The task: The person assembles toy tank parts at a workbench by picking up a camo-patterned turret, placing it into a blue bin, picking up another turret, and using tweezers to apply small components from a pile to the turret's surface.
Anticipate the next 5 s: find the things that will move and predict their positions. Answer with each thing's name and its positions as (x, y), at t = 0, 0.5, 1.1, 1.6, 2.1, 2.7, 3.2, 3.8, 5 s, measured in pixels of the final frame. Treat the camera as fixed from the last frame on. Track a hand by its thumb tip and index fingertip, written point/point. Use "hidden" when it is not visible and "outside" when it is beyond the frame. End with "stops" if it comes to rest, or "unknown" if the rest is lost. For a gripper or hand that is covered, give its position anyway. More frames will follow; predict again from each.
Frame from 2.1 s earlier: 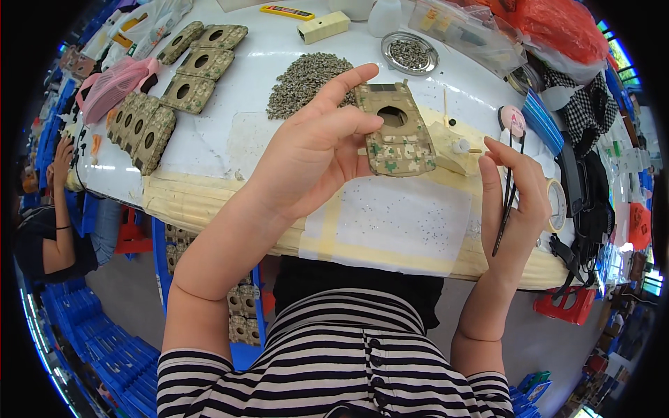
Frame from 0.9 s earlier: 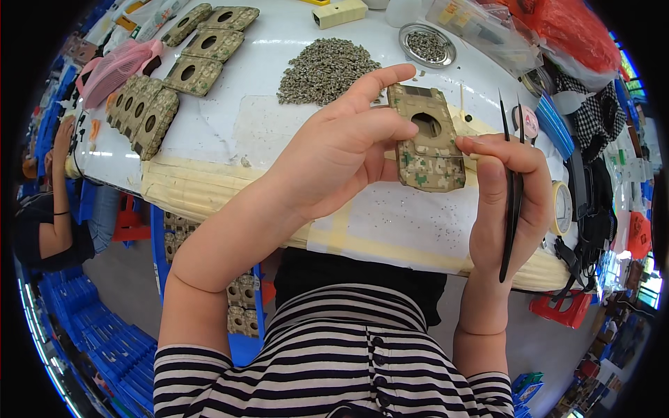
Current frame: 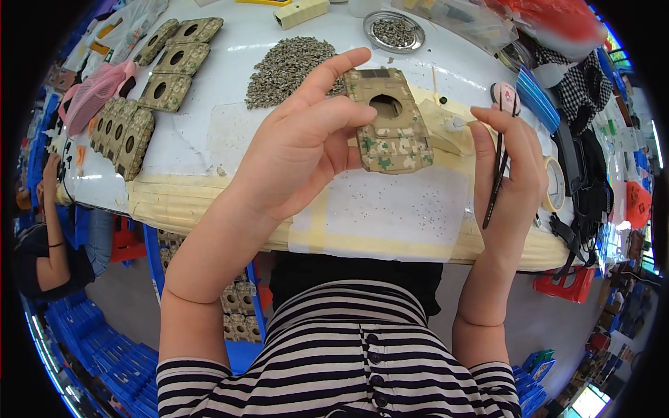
black tweezers: (499, 165) (488, 237) (475, 252) (479, 248) (483, 244) (511, 149) (489, 134) stops
left hand: (361, 107)/(369, 64) (352, 104)/(361, 64) (358, 96)/(354, 66) (354, 100)/(345, 71) (359, 96)/(353, 69) (377, 114)/(384, 63) stops
right hand: (481, 124)/(493, 113) (458, 232)/(474, 208) (443, 238)/(451, 222) unknown

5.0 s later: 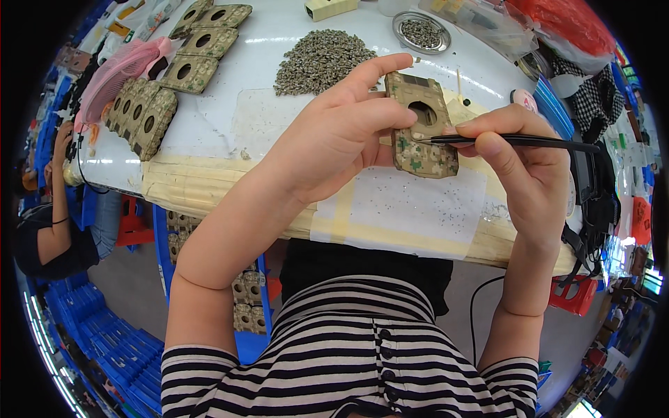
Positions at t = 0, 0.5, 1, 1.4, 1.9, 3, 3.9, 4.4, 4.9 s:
camouflage toy tank hull: (421, 125) (418, 110) stops
black tweezers: (512, 140) (524, 144) (517, 157) (516, 168) hidden (513, 168) hidden hidden hidden
left hand: (410, 113)/(417, 67) (397, 109)/(400, 57) (391, 121)/(401, 61) (386, 119)/(402, 61) (386, 120)/(400, 63) (385, 121)/(402, 62) (387, 120)/(401, 62) (395, 114)/(398, 63) (390, 119)/(401, 63)
right hand: (484, 136)/(467, 128) (509, 141)/(484, 127) (489, 154)/(474, 137) (468, 164)/(462, 139) unknown

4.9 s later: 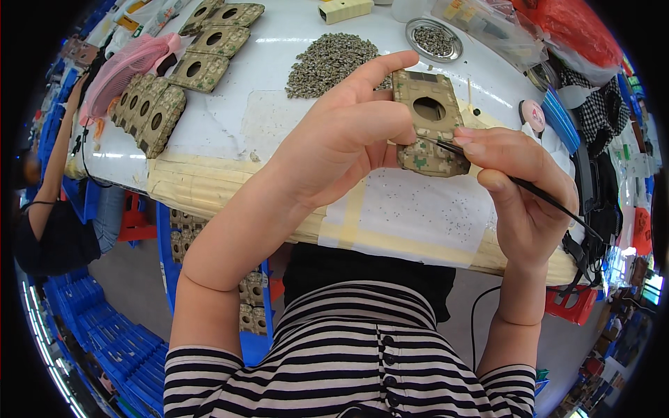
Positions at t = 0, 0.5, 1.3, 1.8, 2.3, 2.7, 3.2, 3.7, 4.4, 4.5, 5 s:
camouflage toy tank hull: (430, 122) (431, 123) (431, 124) (447, 116) (447, 110) (445, 111) (443, 113) (437, 121) (443, 135) stops
black tweezers: hidden (525, 179) (522, 180) (547, 169) (548, 157) (544, 157) (580, 168) (534, 183) (548, 195) (544, 194) (539, 194)
glue needle with wooden handle: hidden hidden hidden hidden hidden hidden (506, 140) (506, 140) (506, 152) (503, 153) (496, 151)
left hand: (404, 128)/(415, 71) (404, 132)/(415, 69) (406, 135)/(416, 70) (414, 91)/(428, 55) (408, 67)/(426, 61) unknown

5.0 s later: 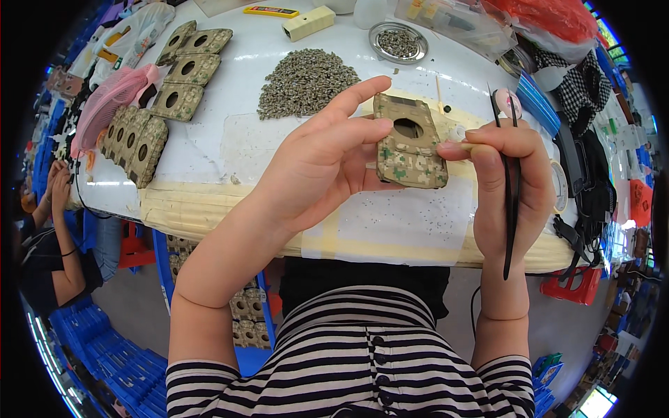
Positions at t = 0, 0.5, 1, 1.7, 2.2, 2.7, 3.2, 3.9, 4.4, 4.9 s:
camouflage toy tank hull: (410, 141) (410, 136) (408, 135) (407, 135) (408, 140) (408, 139) (402, 133) (394, 126) stops
black tweezers: (511, 185) (529, 192) (550, 209) (539, 194) (511, 195) (508, 194) (533, 182) (554, 219) (496, 232) (492, 221)
glue needle with wooden handle: (465, 146) (494, 161) (537, 181) (515, 137) (470, 159) (465, 158) (506, 132) (472, 124) stops
left hand: (379, 119)/(394, 90) (390, 122)/(384, 71) (393, 130)/(384, 60) (391, 124)/(381, 67) (388, 125)/(386, 77) (385, 127)/(387, 77) (378, 122)/(379, 66) (367, 102)/(372, 60) (362, 103)/(375, 71) (361, 102)/(373, 73)
right hand: (470, 146)/(472, 139) (504, 161)/(494, 147) (556, 189)/(532, 155) (514, 139)/(520, 135) (475, 156)/(479, 147) (465, 155)/(476, 147) (513, 129)/(514, 132) (543, 173)/(554, 150) (463, 230)/(470, 207) (462, 216)/(466, 211)

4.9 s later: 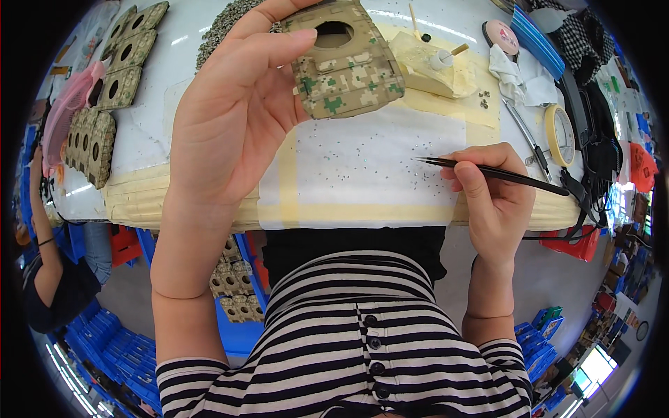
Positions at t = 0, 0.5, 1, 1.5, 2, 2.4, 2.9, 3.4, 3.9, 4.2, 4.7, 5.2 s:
black tweezers: (493, 172) (490, 171) (498, 170) (492, 166) (490, 167) (494, 166) (555, 127) (514, 95) (506, 91) stops
left hand: (292, 28)/outside (294, 33)/(317, 3) (293, 30)/(318, 3) (291, 29)/(319, 2) (285, 25)/outside (286, 24)/outside (317, 46)/(340, 8) (325, 71)/(347, 12) (328, 70)/(348, 14) stops
right hand: (455, 166)/(459, 160) (449, 164)/(454, 161) (460, 161)/(464, 158) (454, 159)/(456, 158) (451, 159)/(454, 158) (459, 158)/(460, 157) (512, 112)/(505, 101) (426, 95)/(435, 80) (421, 93)/(429, 77) stops

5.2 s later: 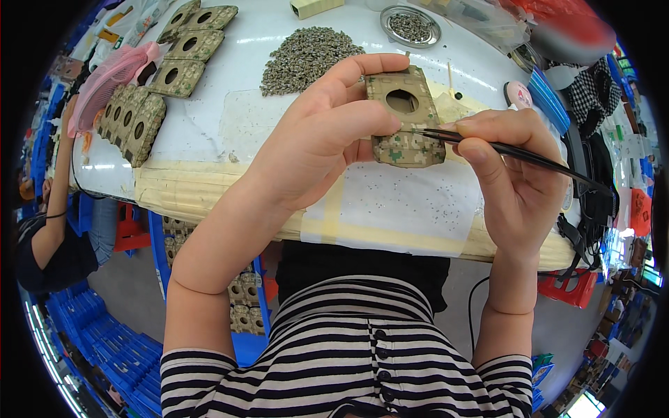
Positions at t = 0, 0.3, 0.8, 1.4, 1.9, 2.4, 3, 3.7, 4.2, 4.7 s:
black tweezers: (513, 150) (512, 152) (511, 151) (511, 151) (510, 163) (504, 176) (501, 180) stops
right hand: (459, 149)/(464, 134) (456, 151)/(463, 136) (457, 150)/(463, 135) (459, 149)/(463, 135) (459, 156)/(465, 136) (442, 158)/(455, 140) (441, 160)/(454, 142) (445, 157)/(456, 142) (446, 159)/(457, 144) (436, 161)/(457, 142)

